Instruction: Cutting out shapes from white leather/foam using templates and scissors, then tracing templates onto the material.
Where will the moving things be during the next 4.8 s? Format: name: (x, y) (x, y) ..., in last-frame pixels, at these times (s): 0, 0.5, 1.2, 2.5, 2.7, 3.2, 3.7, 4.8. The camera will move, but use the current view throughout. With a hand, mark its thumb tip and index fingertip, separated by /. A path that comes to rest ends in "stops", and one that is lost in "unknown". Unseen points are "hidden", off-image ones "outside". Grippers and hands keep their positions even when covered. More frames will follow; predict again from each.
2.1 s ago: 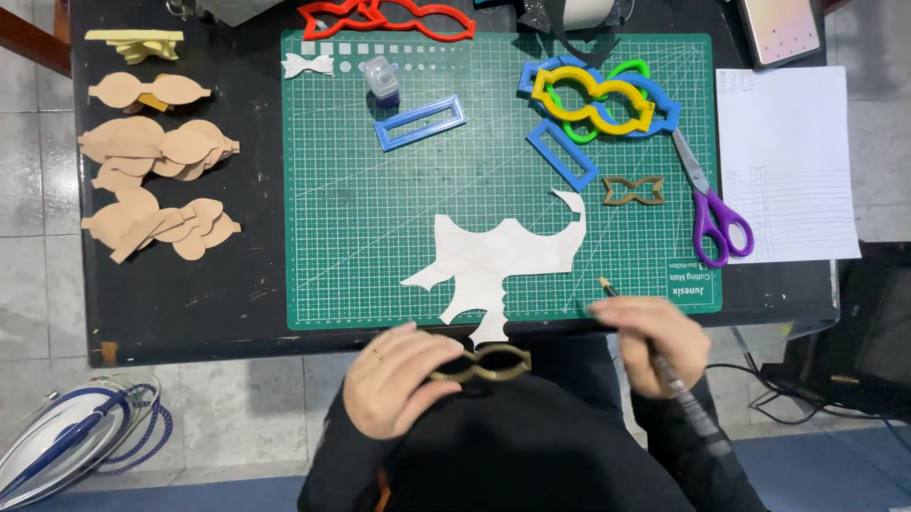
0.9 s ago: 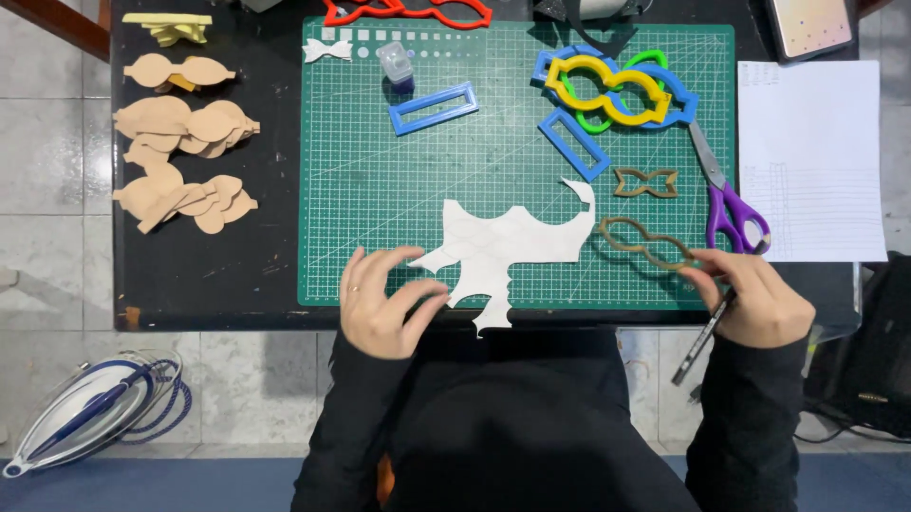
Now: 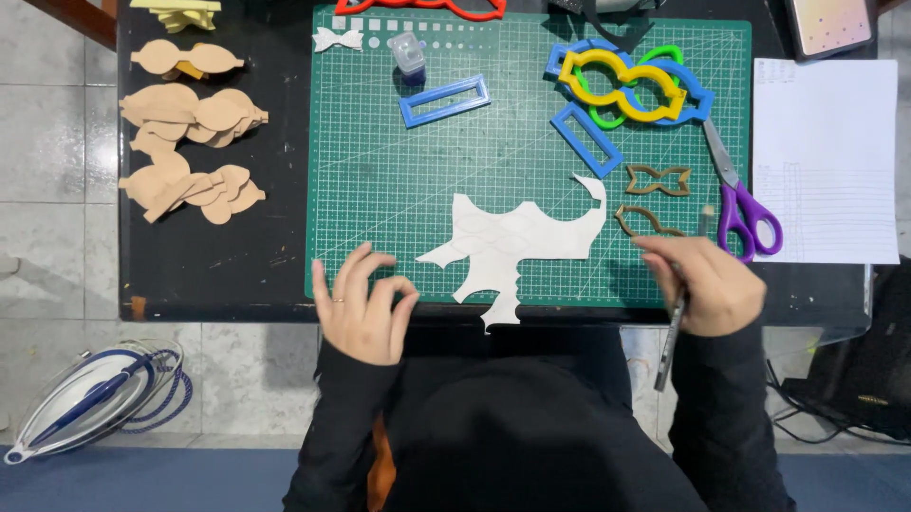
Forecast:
black pencil: (682, 302) (557, 271) (608, 280) (646, 154) (652, 151) (685, 193) (656, 251) (632, 229)
long blue rectangular template: (444, 101) (444, 101) (444, 101) (444, 101) (444, 101) (443, 103) (553, 246) (547, 218)
white leather scrap: (510, 239) (506, 240) (508, 236) (497, 236) stops
left hand: (411, 287)/(408, 297) (489, 291)/(475, 267) (490, 292)/(474, 265) (508, 307)/(498, 261) (488, 279)/(464, 221) (425, 132)/(410, 92) (517, 265)/(519, 229) (522, 237)/(511, 205)
right hand: (645, 253)/(641, 238) (510, 278)/(519, 270) (561, 327)/(568, 315) (584, 166)/(609, 135) (595, 159)/(613, 131) (632, 171)/(646, 162) (584, 265)/(585, 228) (573, 240)/(576, 210)

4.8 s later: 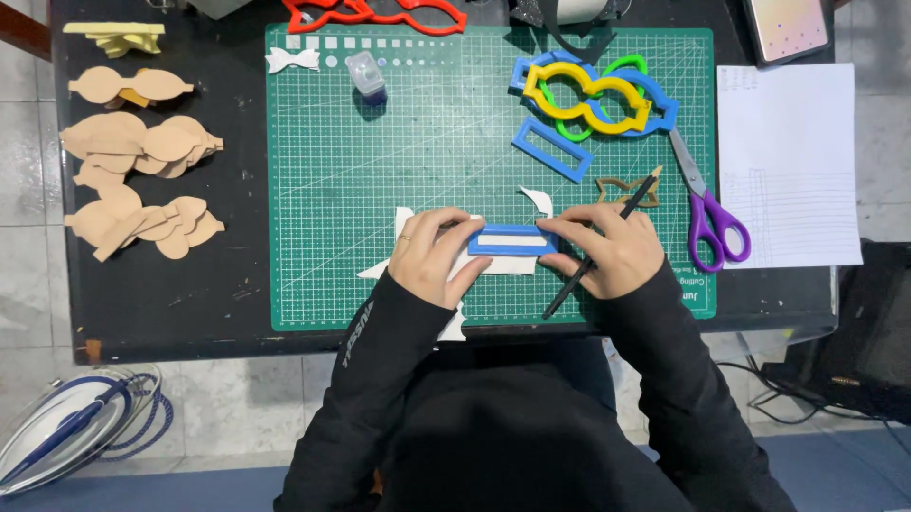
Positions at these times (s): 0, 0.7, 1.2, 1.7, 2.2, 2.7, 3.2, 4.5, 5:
black pencil: (602, 243) (605, 243) (604, 244) (601, 242) (662, 256) (642, 261) (570, 260) (590, 243) (597, 256)
left hand: (491, 256)/(478, 224) (494, 256)/(483, 227) (491, 257)/(483, 231) (499, 255)/(488, 231) (507, 252)/(494, 230) (509, 253)/(495, 230) (505, 253)/(495, 229) (504, 254)/(494, 225) (485, 279)/(466, 228)
right hand: (544, 255)/(545, 225) (548, 256)/(546, 227) (549, 256)/(547, 230) (545, 253)/(546, 228) (634, 243)/(607, 221) (573, 246)/(602, 248) (511, 249)/(534, 249) (543, 248)/(546, 221) (544, 262)/(550, 227)

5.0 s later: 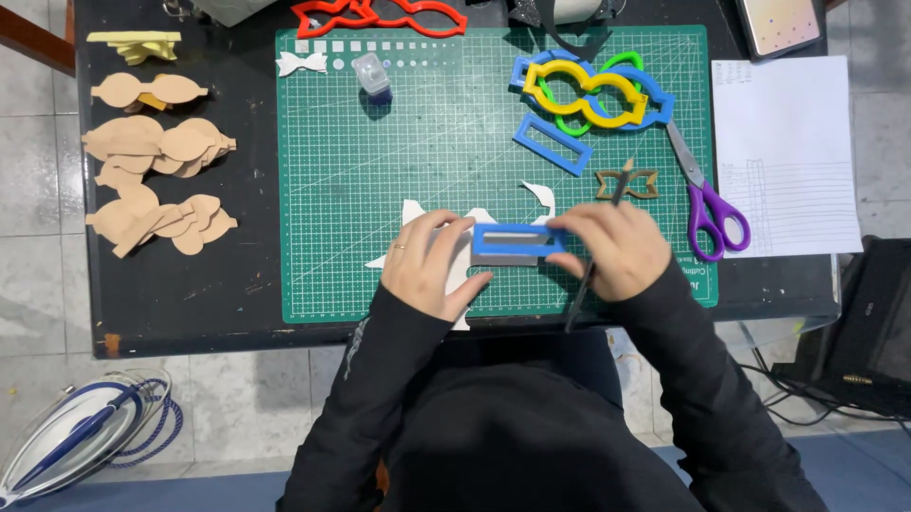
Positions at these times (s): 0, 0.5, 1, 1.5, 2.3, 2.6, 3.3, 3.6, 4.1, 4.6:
black pencil: (598, 246) (589, 254) (589, 253) (587, 253) (588, 248) (643, 257) (638, 270) (579, 267) (582, 256) (625, 260)
left hand: (489, 270)/(471, 220) (495, 264)/(483, 229) (492, 260)/(484, 233) (494, 263)/(482, 233) (501, 257)/(496, 235) stops
right hand: (546, 254)/(551, 219) (544, 261)/(550, 230) (543, 260)/(550, 231) (542, 260)/(548, 232) (543, 260)/(548, 233) (630, 272)/(596, 232) (573, 249)/(595, 256) (517, 257)/(537, 255) (516, 250)/(535, 250) (572, 253)/(582, 249)

